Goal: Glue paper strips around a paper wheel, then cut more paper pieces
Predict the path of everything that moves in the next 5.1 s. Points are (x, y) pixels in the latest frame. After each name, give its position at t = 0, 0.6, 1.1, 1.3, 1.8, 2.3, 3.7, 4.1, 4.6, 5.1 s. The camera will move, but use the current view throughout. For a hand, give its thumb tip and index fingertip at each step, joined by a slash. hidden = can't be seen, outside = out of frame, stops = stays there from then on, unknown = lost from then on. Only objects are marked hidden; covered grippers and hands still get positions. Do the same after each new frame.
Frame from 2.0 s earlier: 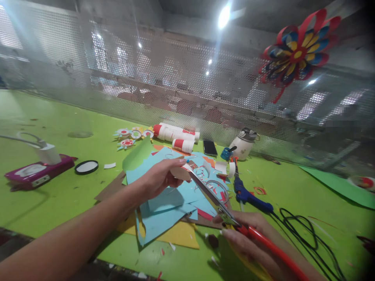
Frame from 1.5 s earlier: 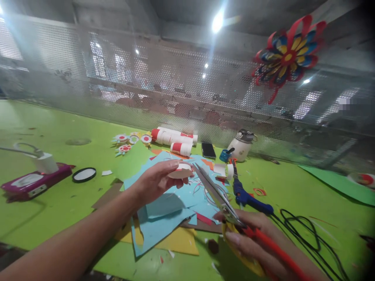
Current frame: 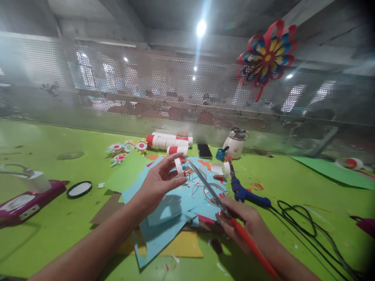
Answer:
scissors with red and yellow handles: (227, 214) (219, 210) (221, 210) (222, 211) (226, 211) (228, 212) (230, 214) (230, 213) (228, 213) (228, 215)
white and red paper cup wheel: (179, 168) (176, 174) (177, 175) (178, 176) (180, 178) stops
left hand: (189, 179)/(184, 155) (185, 182)/(181, 164) (185, 185)/(182, 166) (185, 186)/(182, 165) (186, 188)/(186, 165) (191, 188)/(191, 168) (192, 187)/(186, 164) stops
right hand: (221, 213)/(213, 210) (229, 220)/(216, 199) (235, 220)/(218, 199) (233, 218)/(219, 198) (234, 215)/(221, 199) (239, 212)/(221, 198) (238, 216)/(223, 200) (242, 214)/(224, 199) (240, 217)/(223, 203) (239, 218)/(223, 204)

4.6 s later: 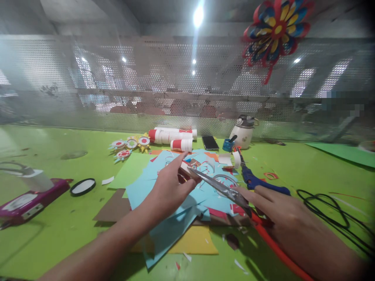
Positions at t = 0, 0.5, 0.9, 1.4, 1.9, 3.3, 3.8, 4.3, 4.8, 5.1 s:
scissors with red and yellow handles: (244, 205) (245, 208) (245, 206) (254, 192) (238, 198) (179, 196) (167, 226) (176, 223) stops
white and red paper cup wheel: (187, 169) (187, 170) (187, 169) (187, 170) (189, 167) (130, 124) (188, 167) (194, 166) (178, 157) (194, 170)
left hand: (197, 178)/(193, 154) (197, 178)/(193, 155) (197, 177)/(191, 154) (201, 178)/(193, 154) (204, 176)/(196, 161) (126, 118)/(132, 111) (180, 157)/(198, 163) (186, 159)/(205, 167) (190, 163)/(181, 148) (203, 180)/(197, 158)
right hand: (258, 209)/(236, 194) (256, 210)/(236, 196) (256, 210)/(235, 195) (246, 198)/(238, 185) (238, 203)/(228, 190) (176, 198)/(178, 189) (189, 211)/(190, 211) (201, 196)/(190, 196) (230, 163)/(230, 170) (213, 173)/(208, 173)

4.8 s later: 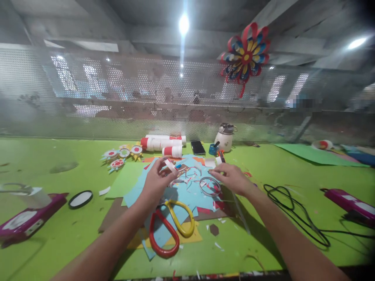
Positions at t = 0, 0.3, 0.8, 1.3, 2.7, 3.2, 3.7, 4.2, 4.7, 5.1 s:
white and red paper cup wheel: (171, 166) (183, 176) (189, 181) (191, 182) (189, 180) (184, 178) (185, 182) (185, 180) (191, 193) (192, 192)
left hand: (180, 171)/(172, 158) (190, 184)/(186, 166) (192, 190)/(192, 169) (193, 192)/(191, 173) (182, 171)/(194, 176) (180, 171)/(188, 170) (178, 176)/(190, 171) (178, 173)/(191, 171) (187, 185)/(197, 184) (188, 184)/(199, 182)
right hand: (212, 169)/(212, 174) (198, 178)/(194, 178) (192, 184)/(192, 187) (195, 181)/(194, 186) (194, 187)/(194, 189) (201, 180)/(199, 183) (203, 179)/(201, 183) (202, 180)/(203, 184) (190, 195)/(192, 189) (192, 191)/(198, 193)

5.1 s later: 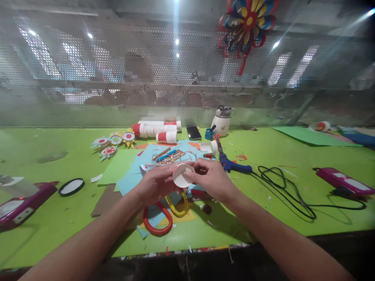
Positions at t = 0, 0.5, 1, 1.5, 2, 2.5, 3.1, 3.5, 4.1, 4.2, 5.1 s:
white and red paper cup wheel: (183, 176) (180, 166) (183, 167) (183, 166) (185, 163) (184, 163) (183, 161) (182, 164) (178, 161) (179, 161) (178, 166)
left hand: (178, 168)/(191, 165) (182, 169)/(184, 156) (186, 174)/(187, 156) (185, 175)/(188, 156) (183, 175)/(182, 148) (185, 174)/(184, 150) (177, 159)/(187, 157) (176, 158)/(185, 160) (172, 159)/(181, 152) (171, 159)/(180, 150) (171, 159)/(177, 154)
right hand: (184, 174)/(190, 176) (190, 166)/(190, 159) (190, 167)/(189, 173) (185, 174)/(189, 175) (190, 166)/(193, 168) (190, 169)/(192, 168) (188, 172)/(188, 173) (188, 172)/(185, 176) (195, 169)/(192, 162) stops

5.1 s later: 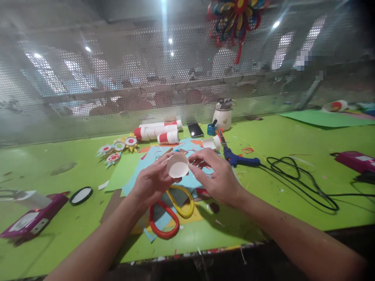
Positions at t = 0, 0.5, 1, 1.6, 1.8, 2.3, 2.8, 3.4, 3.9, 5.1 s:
scissors with red and yellow handles: (168, 203) (168, 203) (168, 203) (157, 205) (159, 197) (197, 163) (219, 171) (220, 184) (219, 181) (215, 184)
white and red paper cup wheel: (178, 166) (176, 163) (174, 163) (156, 149) (150, 146) (134, 126) (155, 136) (159, 144) (159, 146) (165, 150)
left hand: (170, 160)/(176, 154) (170, 158)/(178, 151) (169, 157)/(174, 152) (148, 145)/(153, 142) (140, 142)/(146, 138) (123, 122)/(132, 120) (149, 140)/(156, 129) (156, 154)/(160, 132) (151, 146)/(161, 135) (161, 152)/(169, 137)
right hand: (192, 167)/(189, 162) (209, 143)/(207, 145) (262, 143)/(259, 139) (164, 217)/(159, 199) (161, 202)/(164, 192) (190, 178)/(186, 168) (216, 176)/(210, 173) (215, 196)/(207, 182) (212, 189)/(209, 188) (206, 196)/(203, 189)

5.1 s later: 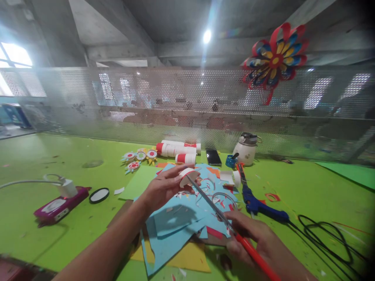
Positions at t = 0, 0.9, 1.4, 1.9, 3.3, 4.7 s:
left hand: (184, 179)/(194, 165) (183, 180)/(192, 167) (185, 181)/(193, 170) (185, 181)/(193, 170) (185, 184)/(195, 174) (181, 191)/(193, 175)
right hand: (222, 244)/(218, 233) (225, 242)/(221, 237) (223, 241)/(222, 248) (222, 237)/(223, 248) (222, 238)/(219, 246) (242, 231)/(252, 278)

